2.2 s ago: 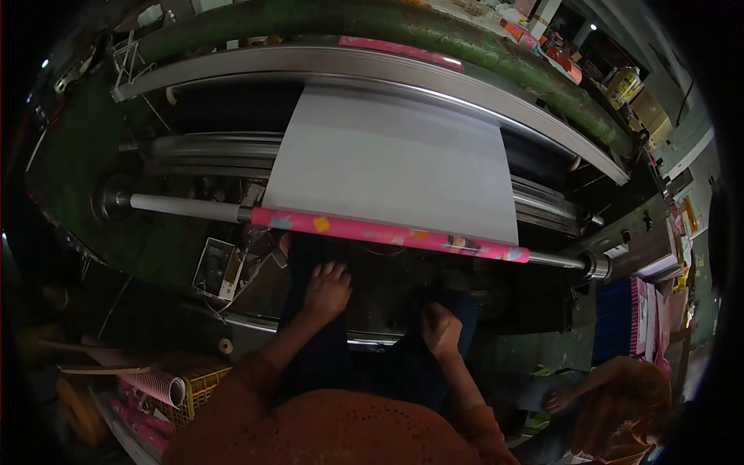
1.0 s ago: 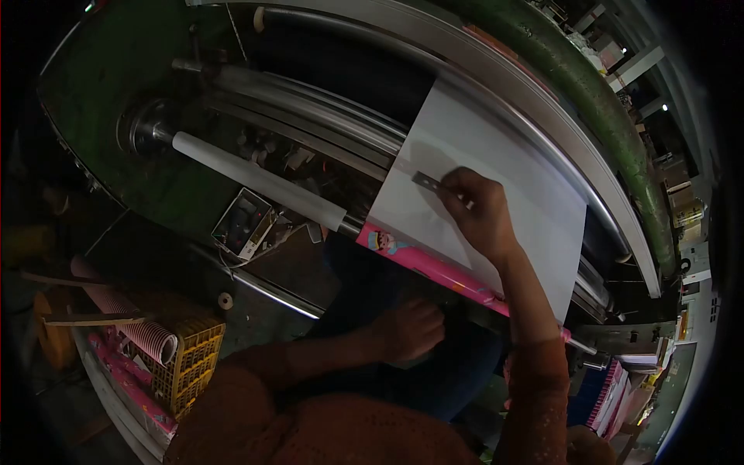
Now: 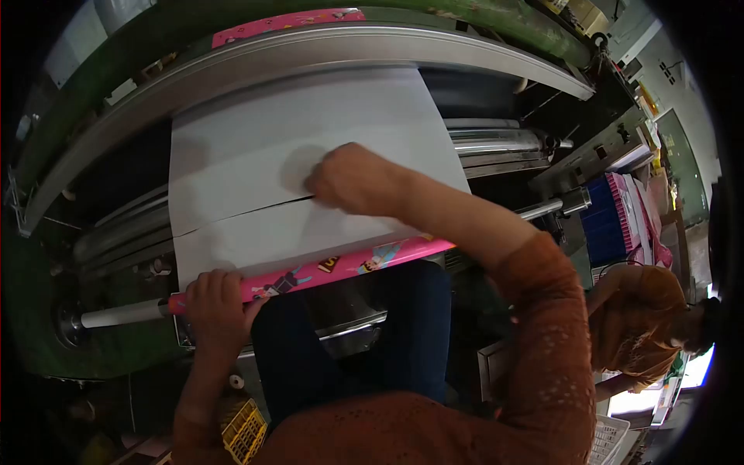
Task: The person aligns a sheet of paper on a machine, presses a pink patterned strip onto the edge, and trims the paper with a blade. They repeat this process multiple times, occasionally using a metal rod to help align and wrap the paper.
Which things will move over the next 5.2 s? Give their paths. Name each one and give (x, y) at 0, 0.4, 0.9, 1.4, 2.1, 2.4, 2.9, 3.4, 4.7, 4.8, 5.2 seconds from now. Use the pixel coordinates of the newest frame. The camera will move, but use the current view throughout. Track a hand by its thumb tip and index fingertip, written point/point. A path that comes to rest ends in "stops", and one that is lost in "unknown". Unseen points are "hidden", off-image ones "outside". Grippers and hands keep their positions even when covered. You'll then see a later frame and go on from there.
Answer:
small metal blade: (346, 229) (522, 228) (524, 285) (557, 218) hidden hidden hidden hidden hidden hidden hidden
pink patterned paper roll: (320, 271) (354, 252) (582, 221) (580, 431) (580, 431) (580, 431) (580, 431) hidden hidden hidden hidden
pink patterned paper roll: hidden hidden hidden hidden hidden hidden (324, 269) (311, 250) (329, 268) (327, 266) (332, 262)
white paper sheet: (308, 157) (308, 157) (308, 157) (308, 157) (308, 157) (306, 169) (293, 176) (298, 154) (307, 173) (304, 167) (303, 161)
long metal rod: (320, 271) (306, 246) (347, 212) (311, 237) (311, 237) (311, 237) (311, 237) (311, 237) (314, 270) (316, 267) (326, 261)
left hand: (257, 301)/(237, 277) (242, 296)/(236, 274) (516, 210)/(513, 210) (475, 275)/(479, 269) (217, 280)/(214, 271) (216, 305)/(225, 301) (189, 328)/(193, 315) (310, 287)/(294, 266) (298, 231)/(292, 225) (303, 248)/(292, 227) (314, 215)/(289, 185)
right hand: (326, 195)/(333, 192) (515, 215)/(521, 211) (514, 293)/(516, 292) (549, 229)/(546, 232) (410, 258)/(401, 261) (465, 245)/(464, 248) (457, 248)/(458, 248) (408, 222)/(410, 211) (335, 225)/(346, 216) (332, 207)/(340, 189) (350, 257)/(351, 215)

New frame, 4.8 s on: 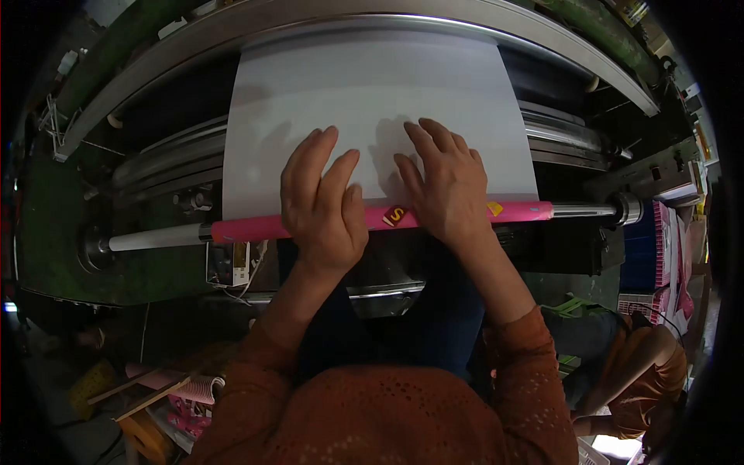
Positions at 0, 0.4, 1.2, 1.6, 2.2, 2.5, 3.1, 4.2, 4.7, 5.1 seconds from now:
small metal blade: hidden hidden outside outside (444, 208) (428, 271) (402, 276) hidden (589, 149) (585, 267)
pink patterned paper roll: (384, 217) (389, 215) (379, 203) (379, 203) (379, 203) (379, 203) (379, 203) (367, 220) (420, 215) (591, 219)
long metal rod: (366, 220) (380, 214) (338, 223) (338, 223) (338, 223) (338, 223) (338, 223) (338, 223) (391, 214) (435, 186)
left hand: (375, 186)/(365, 165) (389, 158)/(368, 124) (370, 278)/(360, 256) (358, 278)/(351, 265) (421, 392)/(440, 375) outside outside (317, 242)/(292, 215) (290, 233)/(286, 209) (529, 212)/(530, 204)
right hand: (406, 155)/(417, 139) (415, 208)/(426, 166) (496, 37)/(504, 37) outside (436, 270)/(436, 268) (435, 277)/(436, 276) (419, 280)/(421, 277) (275, 162)/(272, 156) (590, 169)/(596, 165) (575, 276)/(577, 275)

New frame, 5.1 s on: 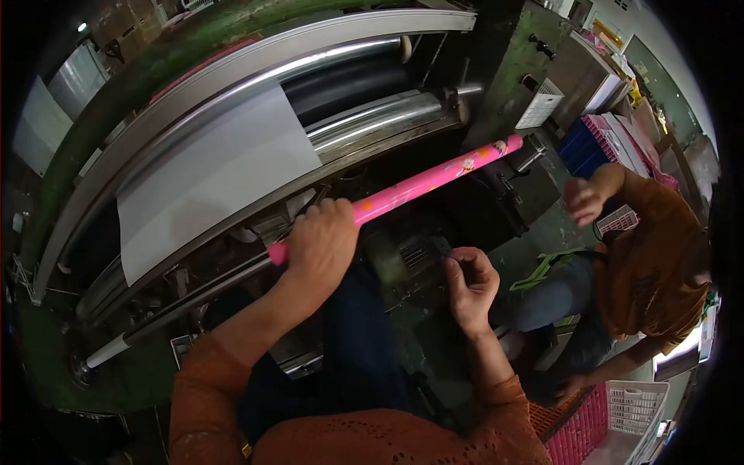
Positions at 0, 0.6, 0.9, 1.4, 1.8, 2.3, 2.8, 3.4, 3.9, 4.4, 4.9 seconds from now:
small metal blade: (442, 248) (344, 122) (135, 55) hidden hidden hidden hidden hidden hidden hidden hidden
pink patterned paper roll: (398, 195) (539, 409) (539, 409) (539, 409) (539, 409) hidden hidden hidden hidden hidden hidden
pink patterned paper roll: hidden hidden hidden hidden hidden (226, 267) (232, 269) (239, 272) (236, 276) (244, 286) (241, 284)
white paper sheet: (215, 180) (215, 180) (215, 180) (218, 197) (206, 214) (206, 187) (207, 196) (212, 198) (213, 200) (223, 203) (225, 198)
long metal rod: (308, 236) (268, 262) (268, 262) (268, 262) (268, 262) (268, 262) (268, 262) (259, 267) (253, 276) (265, 289) (257, 282)
left hand: (349, 226)/(338, 219) (341, 293)/(343, 276) (197, 300)/(197, 291) (165, 312)/(168, 306) (155, 338)/(165, 334) (174, 342)/(165, 334) (207, 306)/(185, 288) (211, 294)/(194, 295) (195, 282)/(188, 291) (171, 268)/(175, 268) (178, 262)/(153, 239)
right hand: (444, 262)/(448, 259) (361, 149)/(364, 154) (151, 49)/(154, 57) (317, 226)/(315, 227) (312, 261)/(327, 255) (272, 216)/(269, 209) (225, 265)/(225, 253) (222, 272)/(229, 266) (212, 272)/(222, 268) (199, 259)/(211, 257) (212, 270)/(207, 236)

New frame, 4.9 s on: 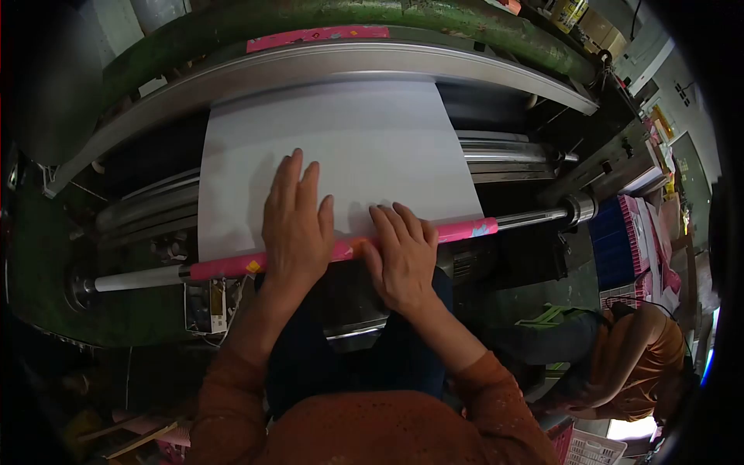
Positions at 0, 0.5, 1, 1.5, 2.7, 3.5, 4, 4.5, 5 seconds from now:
small metal blade: hidden outside outside (295, 314) hidden (197, 211) (312, 224) (471, 245) (523, 269)
pink patterned paper roll: (346, 249) (352, 248) (342, 244) (342, 244) (342, 244) (308, 256) (322, 259) (362, 243) (496, 220)
long metal rod: (339, 250) (342, 250) (308, 250) (308, 250) (308, 250) (308, 250) (308, 250) (364, 243) (380, 235)
left hand: (333, 208)/(311, 172) (340, 243)/(335, 214) (340, 318)/(335, 310) (302, 308)/(302, 304) (330, 304)/(323, 300) (284, 274)/(259, 255) (280, 278)/(264, 254) (267, 270)/(265, 248) (475, 226)/(473, 221)
right hand: (366, 229)/(379, 194) (379, 231)/(393, 197) outside/(418, 12) (315, 317)/(314, 312) (386, 315)/(387, 311) (217, 207)/(217, 202) (336, 189)/(337, 185) (477, 247)/(482, 243) (516, 280)/(518, 278)

